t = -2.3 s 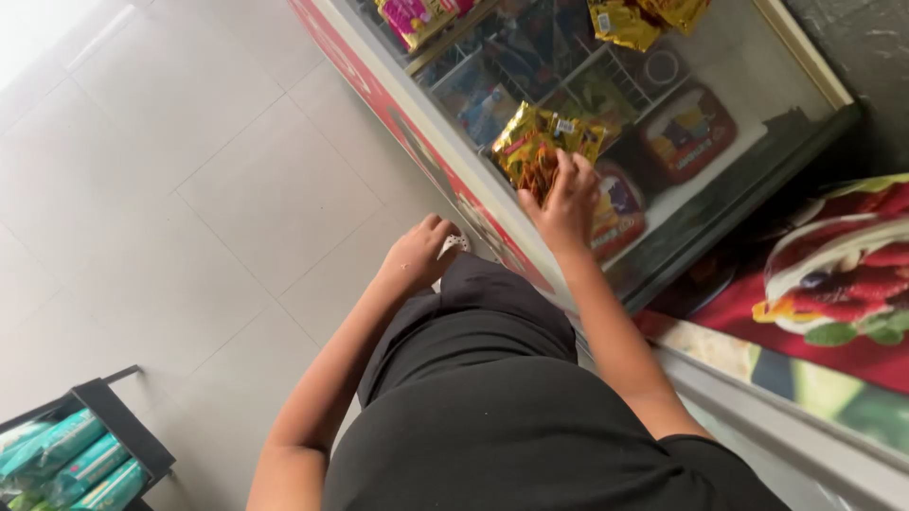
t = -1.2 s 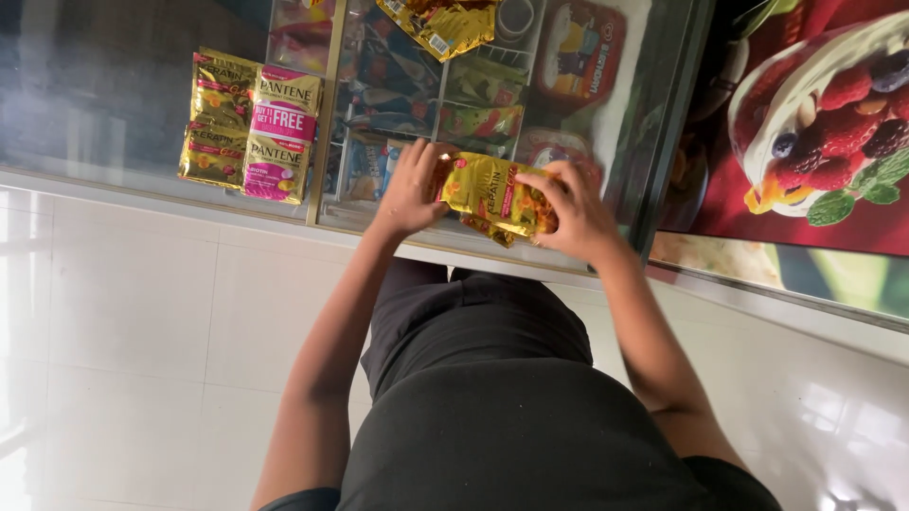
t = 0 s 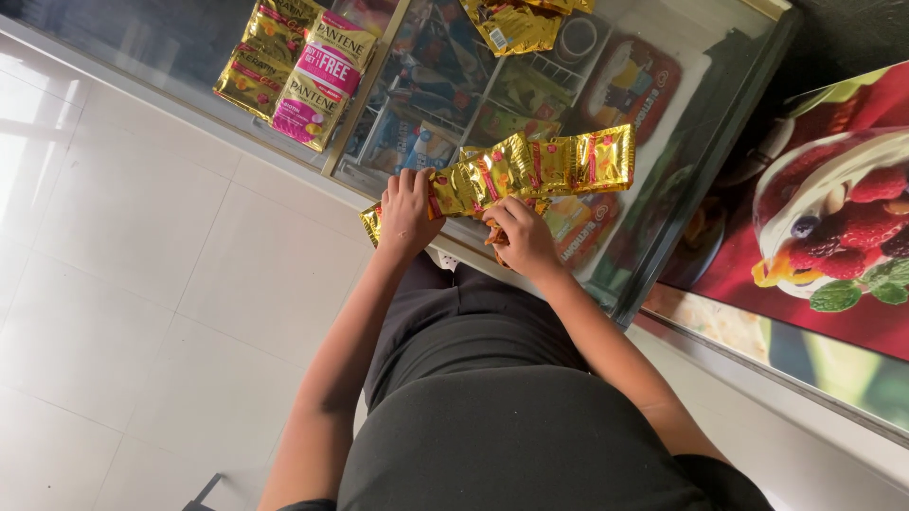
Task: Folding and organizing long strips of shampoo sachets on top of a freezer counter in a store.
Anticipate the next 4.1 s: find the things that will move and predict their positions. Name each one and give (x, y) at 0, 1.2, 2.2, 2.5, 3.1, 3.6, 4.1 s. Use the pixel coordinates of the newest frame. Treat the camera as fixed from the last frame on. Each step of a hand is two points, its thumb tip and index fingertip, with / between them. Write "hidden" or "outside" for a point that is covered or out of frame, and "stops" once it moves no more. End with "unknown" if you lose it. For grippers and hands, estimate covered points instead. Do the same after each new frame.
long gold sachet strip: (504, 173) (530, 160) (591, 127) (581, 127) (582, 124) stops
orange patterned cloth: (497, 234) (514, 228) (512, 165) (441, 193) (444, 179) (478, 170) (510, 155)
left hand: (439, 214)/(431, 169) (467, 190)/(448, 145) (435, 223)/(411, 196) (429, 212)/(416, 186) (438, 206)/(423, 201) stops
right hand: (492, 234)/(487, 219) (511, 214)/(511, 198) (526, 174)/(526, 147) (456, 198)/(444, 184) (474, 190)/(447, 172) (507, 182)/(486, 149) (517, 162)/(506, 139)

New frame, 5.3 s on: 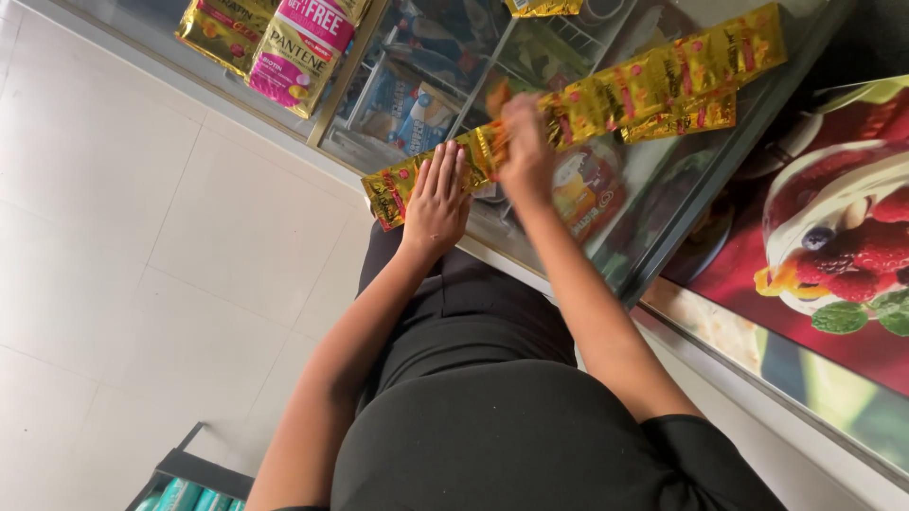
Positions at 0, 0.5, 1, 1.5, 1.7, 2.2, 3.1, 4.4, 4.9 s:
long gold sachet strip: (594, 105) (569, 121) (581, 116) (570, 135) (582, 126) (548, 145) (588, 124) (611, 115) (627, 104)
orange patterned cloth: (500, 121) (482, 146) (535, 128) (481, 172) (525, 139) (553, 131) (578, 179) (674, 94) (580, 113)
left hand: (470, 196)/(458, 149) (482, 197)/(459, 154) (486, 200)/(467, 155) (477, 209)/(469, 165) (483, 207)/(473, 165) (481, 207)/(468, 167) (543, 174)/(556, 119) (513, 194)/(517, 154) (516, 211)/(523, 173)
right hand: (524, 136)/(518, 110) (506, 171)/(487, 133) (557, 154)/(548, 111) (513, 187)/(488, 158) (544, 158)/(528, 127) (571, 161)/(558, 120) (580, 172)/(608, 164) (690, 98)/(700, 95) (574, 134)/(578, 101)

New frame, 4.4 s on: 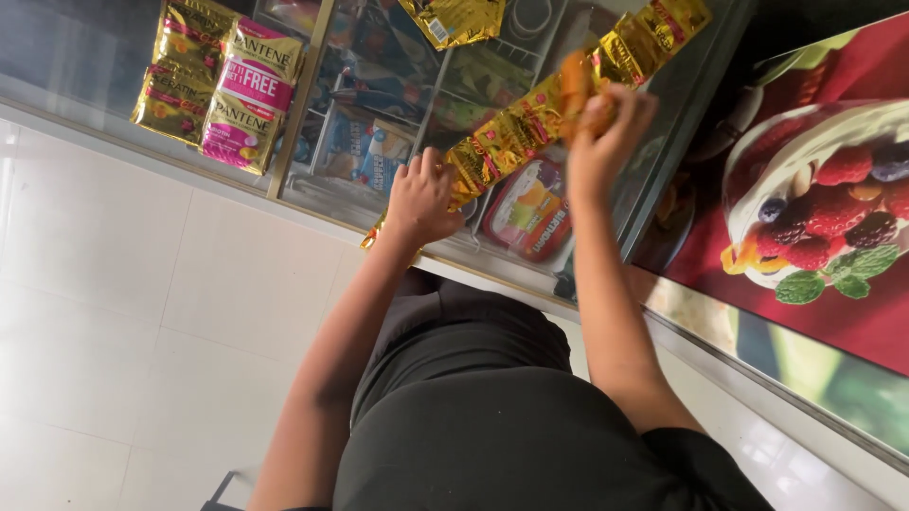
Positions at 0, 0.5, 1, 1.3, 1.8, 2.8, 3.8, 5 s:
long gold sachet strip: (528, 125) (547, 111) (542, 126) (532, 130) (525, 138) (522, 149) (522, 151) (508, 151)
orange patterned cloth: (582, 97) (505, 127) (476, 151) (461, 182) (460, 194) (457, 204) (480, 162) (542, 120)
left hand: (454, 213)/(451, 175) (464, 229)/(463, 191) (453, 232)/(442, 205) (455, 237)/(420, 223) (458, 215)/(449, 182) (460, 233)/(453, 201) (442, 245)/(436, 200) (467, 256)/(466, 239)
right hand: (597, 98)/(607, 93) (505, 147)/(500, 116) (508, 177)/(477, 152) (488, 184)/(465, 177) (488, 194)/(467, 185) (488, 215)/(459, 192) (509, 189)/(478, 172) (557, 132)/(559, 102)

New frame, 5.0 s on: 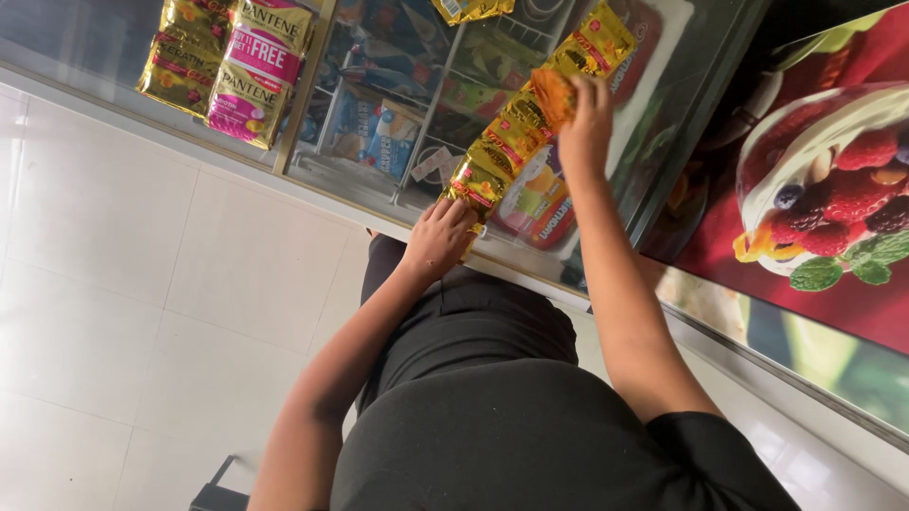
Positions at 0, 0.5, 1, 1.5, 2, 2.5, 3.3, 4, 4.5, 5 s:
long gold sachet strip: (520, 128) (519, 105) (524, 100) (514, 125) (525, 121) (512, 144) (498, 156) (499, 173) (505, 173) (498, 178)
orange patterned cloth: (555, 97) (478, 137) (481, 122) (522, 94) (483, 174) (541, 94) (498, 110) (500, 129) (503, 176) (555, 205)
left hand: (475, 235)/(474, 218) (462, 240)/(469, 228) (467, 235)/(465, 221) (469, 236)/(475, 207) (484, 226)/(479, 190) (483, 228)/(478, 196) (492, 224)/(487, 178) (484, 228)/(481, 191) (486, 234)/(481, 198) (486, 234)/(452, 198)
right hand: (570, 110)/(573, 78) (513, 150)/(502, 132) (519, 139)/(492, 111) (536, 115)/(522, 83) (513, 199)/(485, 164) (549, 122)/(540, 80) (524, 147)/(496, 113) (523, 153)/(495, 135) (524, 208)/(500, 177) (529, 220)/(528, 181)

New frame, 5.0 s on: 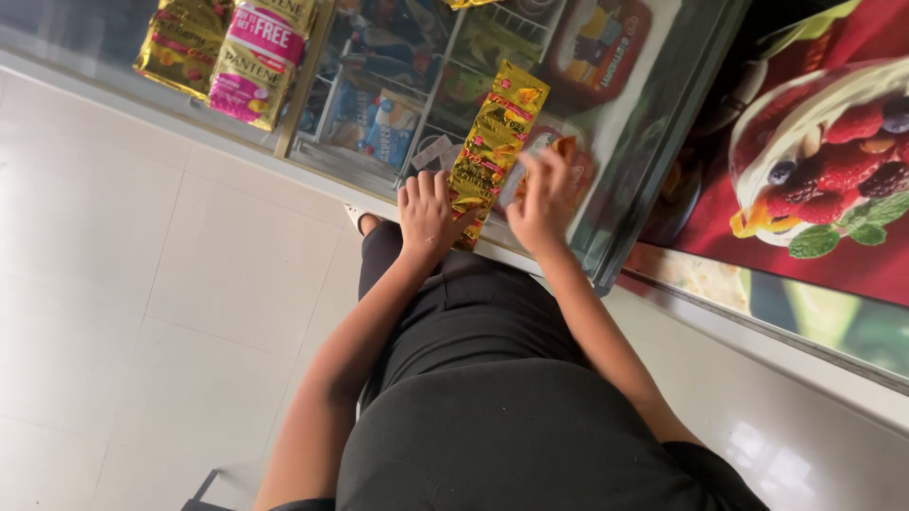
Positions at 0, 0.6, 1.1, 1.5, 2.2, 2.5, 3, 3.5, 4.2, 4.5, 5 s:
long gold sachet strip: (490, 153) (471, 163) (453, 203) (465, 176) (518, 126) (521, 131) (488, 155) (470, 152) (501, 158) (485, 160) (447, 130)
orange patterned cloth: (554, 159) (527, 192) stops
left hand: (479, 211)/(445, 174) (454, 218)/(446, 182) (433, 238)/(422, 221) (409, 216)/(398, 203) (474, 190)/(483, 178) (469, 196)/(470, 186) (452, 240)/(439, 225) (393, 184)/(395, 182) (428, 236)/(410, 215) (428, 241)/(417, 224) (356, 165)/(348, 173)
right hand: (521, 196)/(521, 154) (466, 182)/(457, 177) (451, 188)/(448, 189) (495, 141)/(497, 132) (556, 134)/(550, 112) (503, 197)/(487, 162) (479, 170)/(475, 170) (497, 169)/(487, 161) (439, 187)/(424, 174) (478, 146)/(467, 144) (539, 133)/(517, 115)

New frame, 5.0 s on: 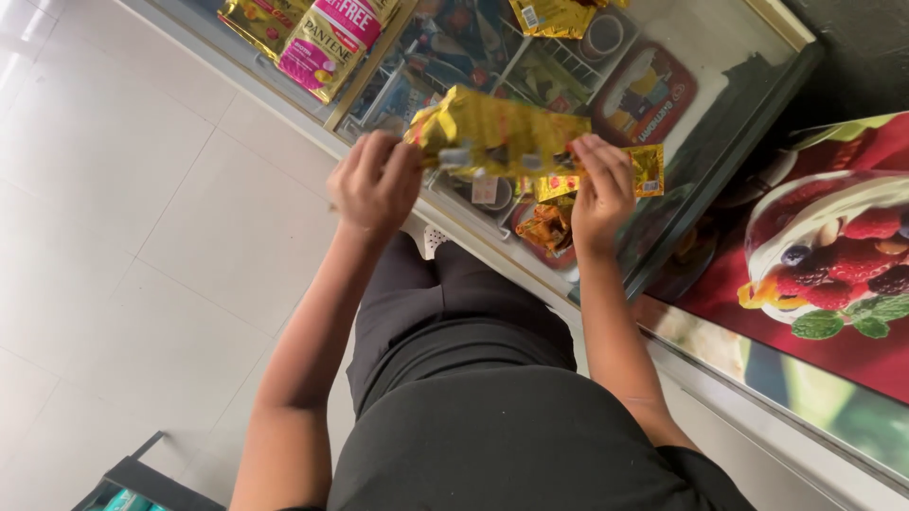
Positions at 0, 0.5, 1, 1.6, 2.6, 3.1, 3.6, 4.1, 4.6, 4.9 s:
long gold sachet strip: (504, 139) (491, 142) (510, 151) (577, 125) (485, 63) (471, 70) (471, 75) (476, 82) (480, 72) (487, 78)
orange patterned cloth: (545, 227) (545, 227) (545, 227) (545, 227) (545, 227) (370, 131) (324, 74) (340, 91) (388, 85) (429, 91)
left hand: (415, 151)/(406, 156) (514, 187)/(520, 173) (440, 194)/(436, 162) (437, 206)/(428, 170) (346, 155)/(354, 114) (336, 160)/(360, 137) (331, 160)/(353, 146) (330, 165)/(339, 149) (377, 123)/(363, 98) (345, 102)/(341, 79)
right hand: (586, 163)/(571, 141) (619, 186)/(623, 148) (542, 190)/(541, 155) (533, 152)/(546, 132) (470, 149)/(493, 144) (394, 174)/(406, 167) (366, 137)/(365, 102) (375, 145)/(368, 117) (441, 110)/(446, 84) (461, 118)/(463, 91)

